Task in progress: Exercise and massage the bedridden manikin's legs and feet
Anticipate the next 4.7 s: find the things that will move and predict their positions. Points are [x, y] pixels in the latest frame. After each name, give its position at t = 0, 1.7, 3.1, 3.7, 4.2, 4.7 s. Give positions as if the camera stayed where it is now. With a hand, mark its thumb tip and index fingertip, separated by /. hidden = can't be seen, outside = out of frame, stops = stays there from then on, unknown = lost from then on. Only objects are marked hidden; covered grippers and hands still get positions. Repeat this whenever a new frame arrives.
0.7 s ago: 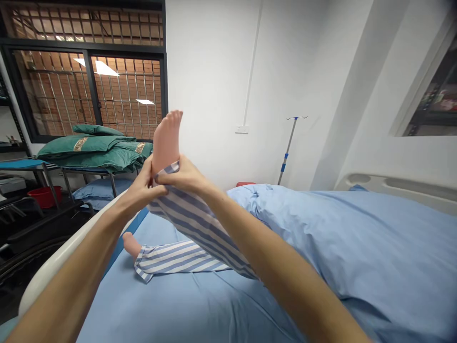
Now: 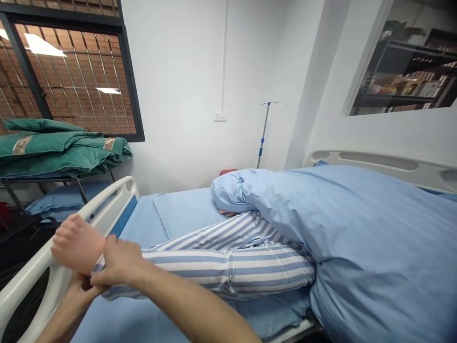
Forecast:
manikin leg in striped pajamas: [228, 272] [248, 249] [219, 288] [248, 237] [241, 253] [218, 281]
right hand: [95, 279]/[107, 246] [131, 225]/[144, 203] [109, 320]/[117, 290] [135, 184]/[139, 171] [108, 234]/[122, 210] [112, 321]/[117, 292]

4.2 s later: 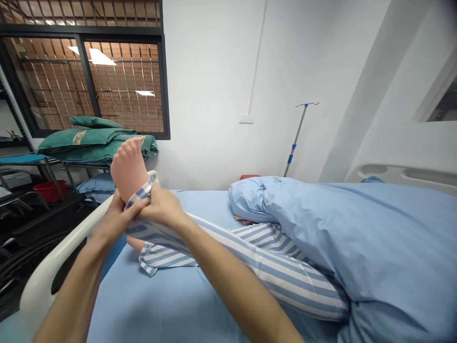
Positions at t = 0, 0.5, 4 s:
manikin leg in striped pajamas: [251, 263] [230, 290] [228, 292]
manikin leg in striped pajamas: [250, 236] [250, 236] [214, 246]
left hand: [147, 198]/[141, 188] [132, 280]/[131, 278] [147, 273]/[146, 262]
right hand: [131, 218]/[144, 200] [127, 294]/[133, 271] [225, 262]/[223, 265]

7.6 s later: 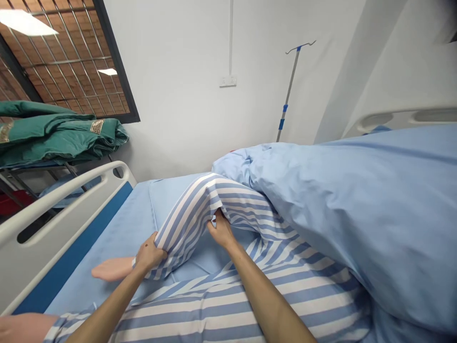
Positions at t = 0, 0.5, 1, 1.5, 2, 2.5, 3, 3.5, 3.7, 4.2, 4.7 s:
manikin leg in striped pajamas: [211, 193] [195, 230] [195, 239] [208, 198] [213, 187] [211, 196] [193, 237] [196, 220] [208, 198] [214, 184] [208, 198]
left hand: [161, 253]/[162, 240] [108, 248]/[122, 234] [118, 262]/[130, 248] [144, 249]/[148, 235] [172, 249]/[172, 236] [137, 248]/[144, 232] [110, 259]/[125, 244] [117, 259]/[128, 244] [141, 248]/[145, 234] [175, 245]/[174, 235] [141, 248]/[143, 237]
right hand: [210, 221]/[210, 211] [204, 257]/[201, 248] [205, 269]/[207, 263] [204, 222]/[204, 216] [215, 216]/[215, 205] [212, 221]/[212, 211] [205, 267]/[205, 260] [199, 239]/[199, 232] [205, 220]/[206, 215] [213, 212]/[216, 202] [209, 223]/[210, 216]

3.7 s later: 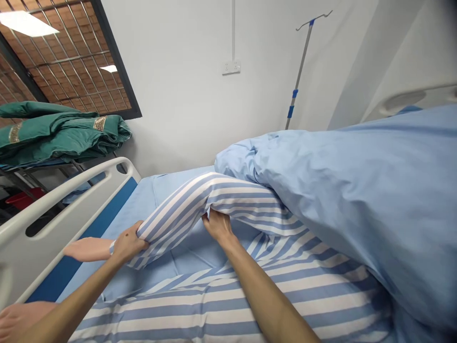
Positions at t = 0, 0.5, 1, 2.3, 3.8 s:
manikin leg in striped pajamas: [209, 191] [216, 177] [209, 192] [192, 222] [194, 228]
left hand: [143, 242]/[147, 228] [177, 239]/[175, 229] [143, 242]/[144, 231] [122, 240]/[128, 229] [127, 246]/[135, 229]
right hand: [206, 214]/[208, 209] [215, 205]/[218, 195] [211, 217]/[212, 209] [205, 252]/[205, 234] [204, 254]/[208, 237]

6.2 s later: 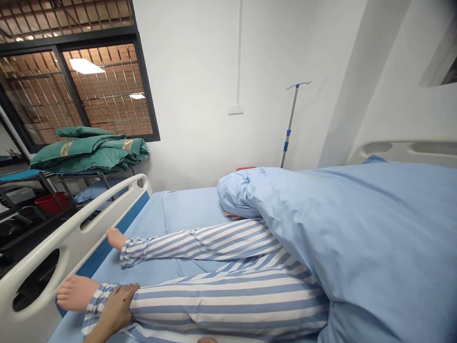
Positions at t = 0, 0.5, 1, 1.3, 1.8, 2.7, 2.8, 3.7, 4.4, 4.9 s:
manikin leg in striped pajamas: [204, 305] [201, 304] [222, 270] [223, 268] [221, 274] [200, 303] [199, 306] [210, 288] [225, 268] [228, 281]
left hand: [125, 313]/[140, 289] [107, 314]/[127, 288] [140, 310]/[154, 278] [151, 317]/[163, 285] [151, 318]/[162, 287] [113, 314]/[134, 287] [116, 317]/[136, 291] [127, 314]/[145, 281] [154, 306]/[161, 278] [143, 302]/[155, 277]
right hand: [54, 295]/[59, 297] [184, 332]/[183, 330] [213, 316]/[210, 293] [212, 314]/[212, 294] [212, 319]/[212, 301] [77, 285]/[76, 278] [110, 287]/[110, 286] [122, 299]/[124, 298] [211, 307]/[211, 285] [210, 316]/[212, 298]

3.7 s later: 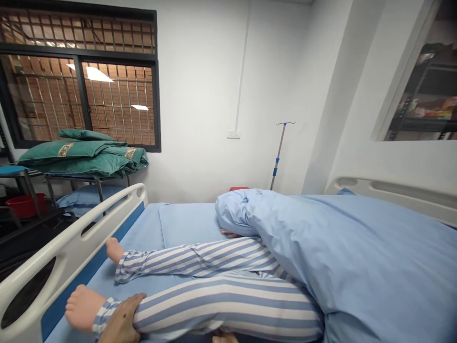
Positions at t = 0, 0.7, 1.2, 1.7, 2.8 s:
manikin leg in striped pajamas: [218, 303] [230, 282] [230, 295] [204, 315] [216, 290]
left hand: [128, 334]/[146, 297] [160, 323]/[166, 293] [148, 319]/[160, 292] [122, 328]/[140, 302] [140, 323]/[151, 291]
right hand: [139, 309]/[139, 310] [229, 316]/[224, 296] [227, 326]/[224, 310] outside/[203, 340] [221, 333]/[217, 316]

